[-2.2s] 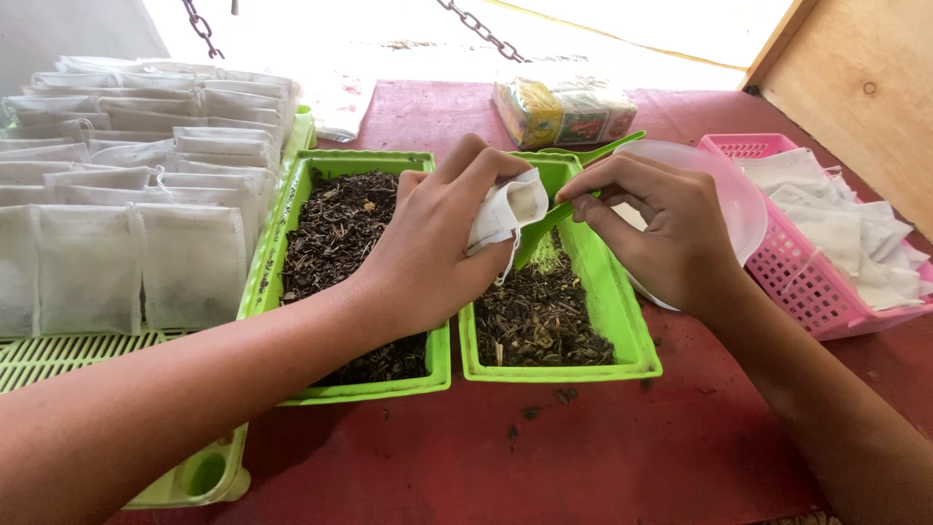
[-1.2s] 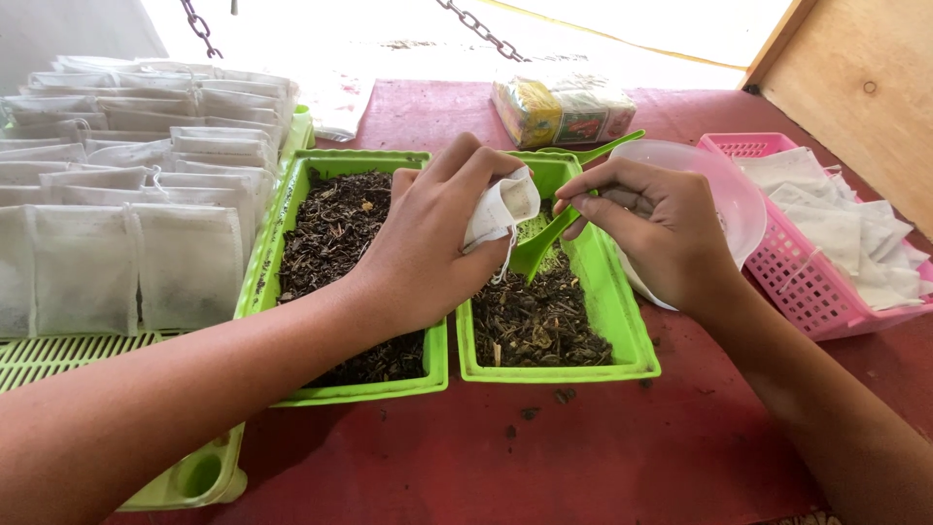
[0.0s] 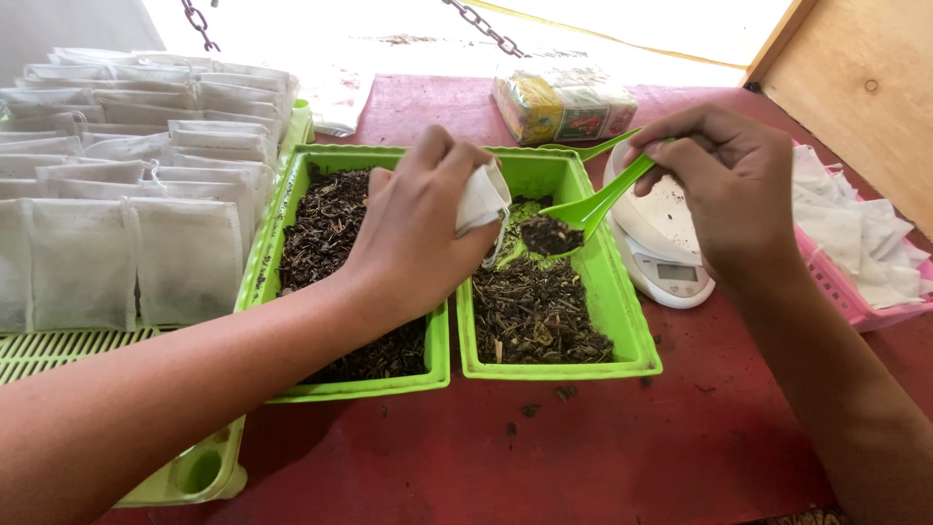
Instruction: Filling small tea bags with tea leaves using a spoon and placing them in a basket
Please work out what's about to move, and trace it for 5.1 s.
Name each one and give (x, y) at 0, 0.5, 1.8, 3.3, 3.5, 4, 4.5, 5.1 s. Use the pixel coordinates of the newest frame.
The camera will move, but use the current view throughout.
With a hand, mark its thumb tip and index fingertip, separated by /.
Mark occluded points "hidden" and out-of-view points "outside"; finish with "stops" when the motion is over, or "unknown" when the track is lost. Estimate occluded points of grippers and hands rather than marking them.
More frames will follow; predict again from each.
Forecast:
white drawstring tea bag: (483, 198) (495, 228) (481, 215) (443, 181) (452, 185) (513, 217) (561, 171) (554, 152)
green plastic spoon: (592, 209) (593, 202) (546, 203) (534, 212) (523, 224) (514, 231) (502, 239) (502, 239)
left hand: (490, 230)/(488, 165) (510, 259)/(514, 202) (501, 237)/(506, 193) (454, 153)/(498, 173) (466, 156)/(506, 176) (513, 166)/(535, 149) (522, 180)/(490, 75) (524, 214)/(488, 200)
right hand: (652, 143)/(635, 140) (656, 140)/(641, 137) (553, 215)/(591, 203) (568, 216)/(591, 211) (565, 220)/(581, 220) (545, 257)/(532, 211) (557, 219)/(555, 162) (554, 207)/(562, 159)

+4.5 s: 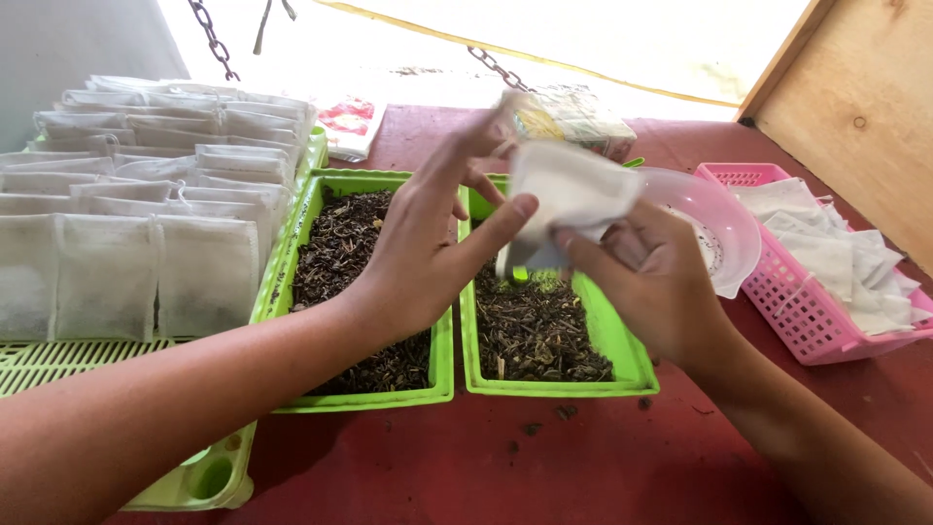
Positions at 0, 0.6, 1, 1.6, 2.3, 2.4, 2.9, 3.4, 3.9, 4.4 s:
white drawstring tea bag: (566, 200) (559, 181) (554, 179) (555, 174) (559, 166) (551, 164) (563, 161) (563, 159) (557, 158) (553, 165)
left hand: (530, 207)/(502, 113) (531, 239)/(497, 224) (521, 232)/(509, 183) (521, 228)/(483, 222) (514, 211)/(491, 211) (514, 207)/(489, 212) (511, 210)/(507, 201) (521, 228)/(497, 222) (515, 223)/(488, 223) (513, 222)/(493, 224)
right hand: (562, 244)/(559, 190) (558, 232)/(566, 188) (555, 241)/(557, 199) (562, 235)/(555, 208) (560, 236)/(554, 212) (561, 235)/(556, 226) (567, 230)/(559, 226) (562, 227)/(554, 223) (555, 230)/(543, 218) (547, 238)/(545, 240)

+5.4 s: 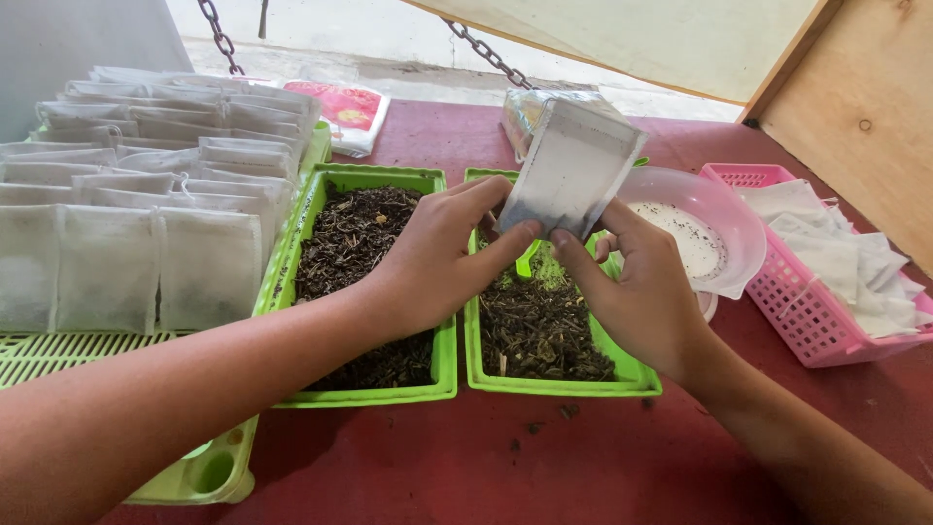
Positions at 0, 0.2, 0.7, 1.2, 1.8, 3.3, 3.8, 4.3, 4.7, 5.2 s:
white drawstring tea bag: (570, 171) (576, 173) (572, 182) (561, 194) (563, 202) (569, 221) (572, 216) (577, 223) stops
left hand: (537, 227)/(514, 225) (533, 221)/(502, 229) (541, 229)/(523, 229) (539, 231)/(517, 230) (532, 225)/(507, 227) (545, 254)/(513, 254) (546, 255)/(513, 252) (544, 261)/(525, 256) (544, 262)/(525, 256) (539, 237)/(528, 233)
right hand: (560, 237)/(557, 218) (571, 231)/(558, 196) (567, 227)/(567, 216) (554, 243)/(551, 222) (556, 244)/(560, 239) (561, 240)/(562, 230) (559, 239)/(564, 223) (553, 245)/(563, 232) (550, 245)/(557, 230) (552, 243)/(556, 221)

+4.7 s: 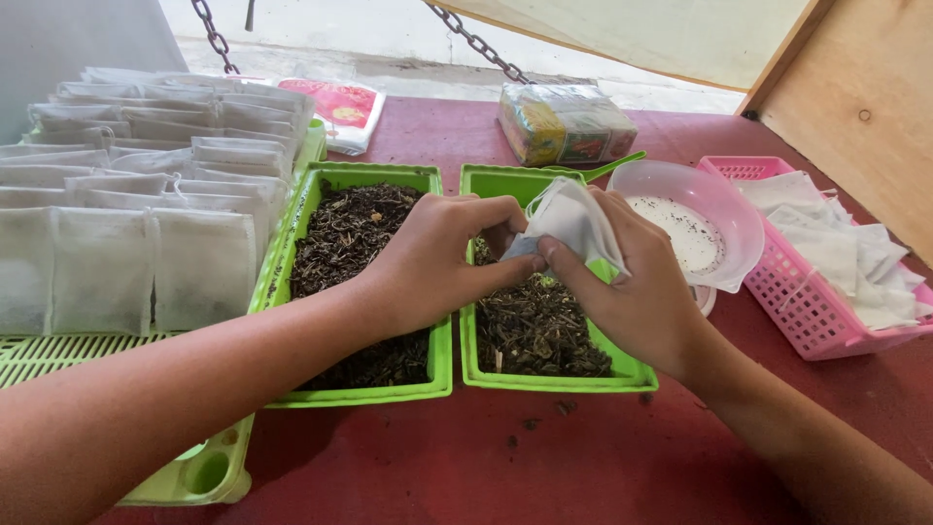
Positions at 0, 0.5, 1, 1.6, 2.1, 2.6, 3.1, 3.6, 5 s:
white drawstring tea bag: (569, 226) (566, 223) (556, 226) (557, 229) (561, 237) (555, 245) (550, 250) (555, 209) (566, 165)
left hand: (539, 258)/(519, 253) (532, 233)/(522, 230) (528, 234)/(513, 233) (538, 232)/(515, 229) (532, 242)/(514, 232) (531, 250)/(512, 239) (526, 250)/(506, 244) (523, 224)/(504, 221) (535, 223)/(531, 223)
right hand: (545, 242)/(551, 226) (546, 240)/(550, 217) (542, 239)/(554, 229) (547, 239)/(558, 234) (545, 250)/(550, 236) (541, 256)/(550, 241) (536, 259)/(547, 254) (554, 227)/(541, 209) (562, 213)/(547, 200)

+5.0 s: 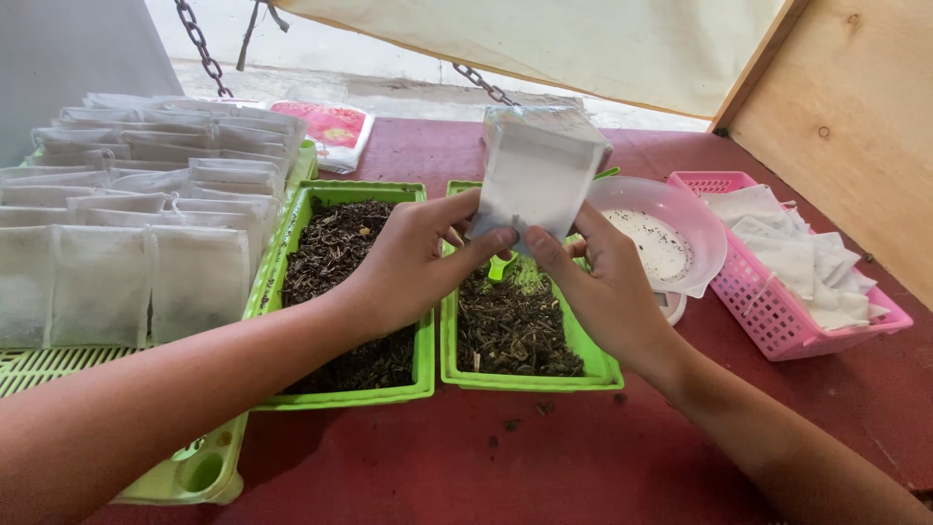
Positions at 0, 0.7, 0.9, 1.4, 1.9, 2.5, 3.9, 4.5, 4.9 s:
white drawstring tea bag: (535, 182) (533, 191) (511, 211) (627, 162) (645, 215) (641, 224) stops
left hand: (508, 235)/(505, 234) (511, 234)/(522, 237) (515, 226)/(525, 221) (613, 171)/(609, 164) (637, 226)/(634, 184) (642, 186)/(619, 163) (629, 172)/(601, 180) (628, 172)/(602, 180) (637, 172)/(609, 180)
right hand: (532, 225)/(520, 214) (540, 226)/(528, 216) (528, 241)/(534, 239) (642, 178)/(676, 171) (678, 223)/(682, 208) (692, 200)/(704, 200) (693, 190)/(708, 203) stops

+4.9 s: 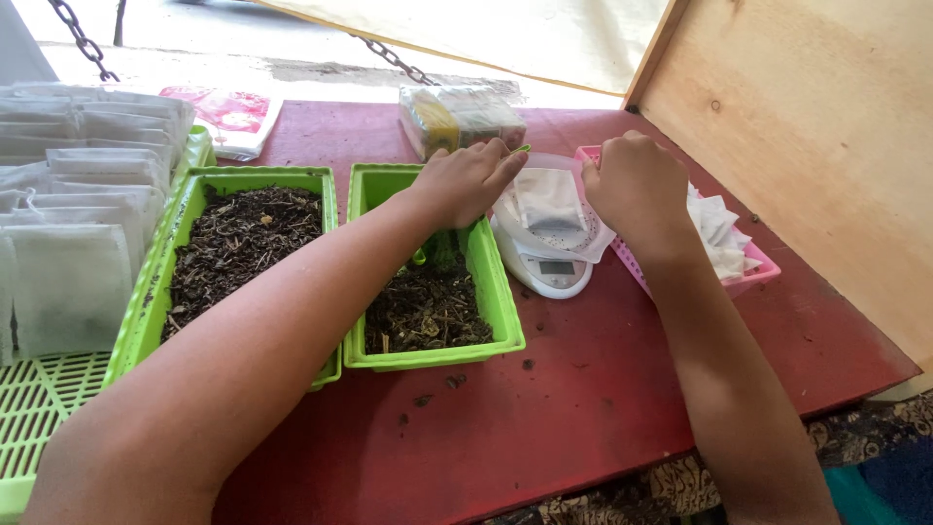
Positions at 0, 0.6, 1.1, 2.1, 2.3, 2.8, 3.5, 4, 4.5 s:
white drawstring tea bag: (548, 201) (548, 201) (548, 201) (548, 201) (548, 201) (548, 201) (536, 164) (305, 191) outside
left hand: (533, 150)/(515, 159) (532, 152)/(513, 160) (536, 153)/(515, 161) (534, 152)/(514, 161) (530, 152)/(512, 162) (539, 151)/(519, 151) (547, 150)/(522, 131) (307, 132)/(314, 134) outside
right hand: (591, 162)/(610, 175) (605, 162)/(617, 166) (602, 166)/(614, 167) (609, 159)/(624, 155) (602, 161)/(619, 151) (563, 183)/(571, 180) (556, 142)/(549, 119) (356, 204)/(373, 148) (74, 222)/(53, 219)

